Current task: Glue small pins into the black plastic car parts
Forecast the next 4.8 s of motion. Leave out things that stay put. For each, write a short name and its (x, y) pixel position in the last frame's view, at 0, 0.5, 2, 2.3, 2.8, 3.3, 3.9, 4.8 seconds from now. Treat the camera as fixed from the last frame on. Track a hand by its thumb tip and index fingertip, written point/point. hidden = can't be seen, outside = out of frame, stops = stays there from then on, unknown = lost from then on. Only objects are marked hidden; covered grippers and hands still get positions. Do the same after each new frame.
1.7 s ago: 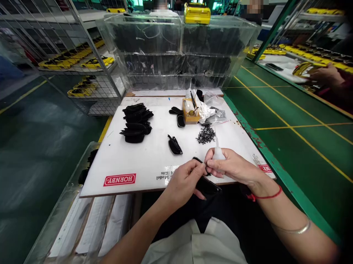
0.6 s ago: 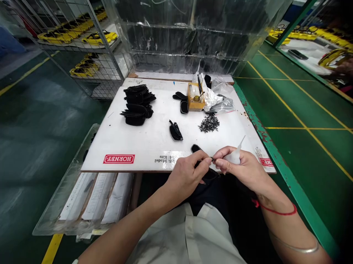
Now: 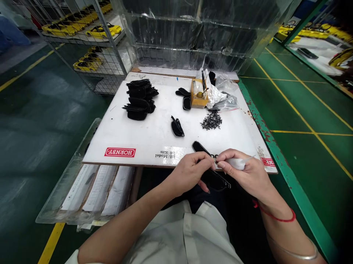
white glue bottle with thin nozzle: (236, 164) (238, 157) (227, 159) (232, 157) (234, 155) (242, 152) (248, 149) (270, 151)
black plastic car part: (216, 180) (208, 162) (208, 159) (213, 166) (222, 176) (229, 172) (224, 161) (236, 157)
left hand: (215, 160)/(218, 171) (206, 164)/(204, 154) (206, 165)/(211, 152) (210, 164)/(212, 155) (216, 161)/(219, 156) (228, 152)/(229, 152) (227, 144)/(228, 144) (232, 140)/(238, 138)
right hand: (219, 163)/(217, 162) (220, 155)/(220, 157) (213, 157)/(214, 159) (215, 155)/(216, 157) (218, 159)/(215, 159) (225, 153)/(224, 156) (231, 148)/(226, 149) (241, 148)/(238, 142)

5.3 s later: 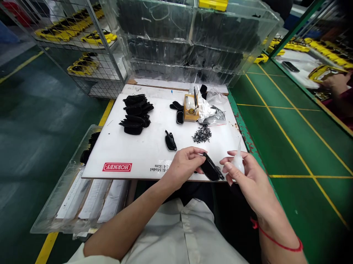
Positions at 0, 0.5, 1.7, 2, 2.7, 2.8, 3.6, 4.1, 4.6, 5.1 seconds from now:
white glue bottle with thin nozzle: (238, 162) (238, 169) (223, 168) (224, 168) (223, 167) (223, 167) (228, 121) (216, 104) (222, 143) (216, 146)
black plastic car part: (211, 168) (202, 164) (201, 164) (201, 165) (201, 165) (201, 165) (194, 158) stops
thin metal applicator rod: (196, 109) (196, 109) (196, 109) (196, 109) (196, 109) (196, 109) (196, 109) (200, 106) (197, 145) (194, 146)
left hand: (206, 158)/(207, 155) (195, 159)/(196, 153) (194, 160)/(195, 154) (194, 160)/(195, 154) (194, 160)/(195, 154) (195, 160)/(195, 154) (189, 153)/(188, 149) stops
right hand: (228, 162)/(229, 154) (226, 165)/(233, 158) (217, 163)/(218, 159) (218, 163)/(218, 159) (217, 162)/(218, 159) (217, 163)/(218, 160) (213, 123)/(218, 121) (206, 103)/(206, 102) (205, 140)/(207, 137) (201, 143)/(202, 139)

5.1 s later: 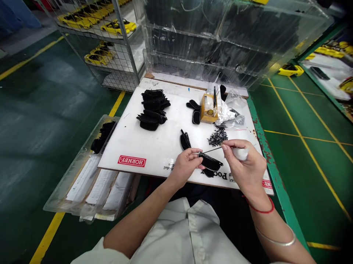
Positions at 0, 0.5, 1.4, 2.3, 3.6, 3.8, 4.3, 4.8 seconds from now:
white glue bottle with thin nozzle: (240, 153) (241, 154) (265, 108) (215, 138) (236, 154) (240, 159) stops
black plastic car part: (210, 162) (210, 162) (208, 165) (205, 176) (222, 179) (223, 179) (223, 180) (227, 182)
thin metal applicator rod: (213, 150) (213, 150) (233, 110) (216, 110) stops
left hand: (203, 158)/(203, 152) (203, 158)/(204, 152) (203, 160)/(205, 155) (204, 174)/(202, 171) (224, 161)/(221, 169) (222, 162)/(220, 170) (223, 163)/(222, 171) (225, 163)/(224, 172)
right hand: (223, 148)/(224, 144) (223, 148)/(224, 144) (251, 102)/(251, 101) (212, 138)/(212, 141) (225, 159)/(222, 160) (226, 162)/(223, 162) (224, 163)/(221, 161) (226, 164)/(224, 166)

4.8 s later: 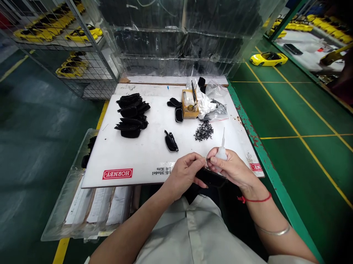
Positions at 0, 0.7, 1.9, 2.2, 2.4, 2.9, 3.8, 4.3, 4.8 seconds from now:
white glue bottle with thin nozzle: (222, 153) (220, 153) (227, 167) (224, 166) (227, 164) (231, 165) (240, 169) (246, 171) (246, 174)
black plastic car part: (211, 177) (200, 169) (204, 168) (203, 168) (202, 168) (204, 167) (219, 169) stops
small black pin: (207, 161) (206, 159) (216, 165) (214, 166) hidden hidden hidden hidden hidden
left hand: (207, 159)/(208, 168) (204, 161)/(206, 168) (198, 157)/(202, 160) (198, 159)/(201, 161) (195, 159)/(199, 160) (201, 164)/(202, 160) (222, 167)/(219, 169) stops
right hand: (209, 159)/(209, 161) (208, 158)/(209, 161) (222, 167)/(217, 165) (217, 166)/(215, 166) (214, 167)/(213, 161) (213, 167)/(212, 161) (223, 168)/(223, 164) (226, 168)/(223, 164) (225, 172)/(224, 166)

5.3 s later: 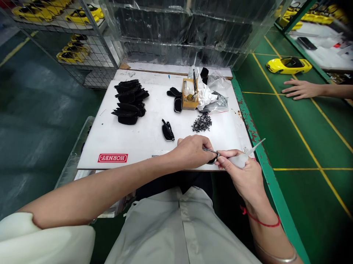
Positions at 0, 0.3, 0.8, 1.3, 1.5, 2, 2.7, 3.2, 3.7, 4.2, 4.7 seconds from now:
white glue bottle with thin nozzle: (240, 159) (240, 161) (242, 157) (242, 157) (241, 158) (227, 154) (251, 165) (243, 166) stops
black plastic car part: (211, 157) (210, 157) (212, 156) (214, 156) (212, 156) (203, 158) stops
left hand: (216, 154)/(213, 156) (216, 156)/(214, 157) (215, 154)/(214, 155) (214, 154)/(216, 156) (213, 154)/(214, 154) (207, 156)/(206, 156) (201, 158)/(204, 157) stops
right hand: (219, 157)/(218, 154) (218, 158)/(218, 154) (219, 156)/(219, 152) (219, 157)/(221, 152) (218, 157)/(220, 151) (217, 154)/(219, 148) (240, 160)/(242, 156) (234, 159)/(235, 157) stops

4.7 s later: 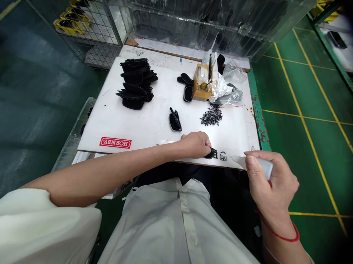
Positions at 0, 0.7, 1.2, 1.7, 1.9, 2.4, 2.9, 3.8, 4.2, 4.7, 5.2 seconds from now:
white glue bottle with thin nozzle: (258, 166) (257, 166) (257, 165) (262, 139) (264, 126) (232, 83) (267, 87) (241, 139) (239, 139) (265, 143) (264, 118)
black plastic car part: (209, 154) (209, 154) (209, 154) (209, 154) (205, 150) (189, 143) (190, 142) (191, 143) stops
thin metal applicator rod: (209, 83) (209, 83) (209, 83) (209, 83) (209, 83) (214, 78) (226, 91) (208, 137) (208, 137) (223, 137) (229, 116)
left hand: (209, 151)/(211, 152) (209, 151)/(211, 151) (209, 152)/(210, 152) (208, 152)/(210, 152) (205, 146)/(206, 147) (190, 140)/(190, 140) (190, 140)/(191, 141) (190, 141)/(191, 142) (190, 141)/(191, 141) (195, 143)/(193, 144) (192, 145)/(192, 145)

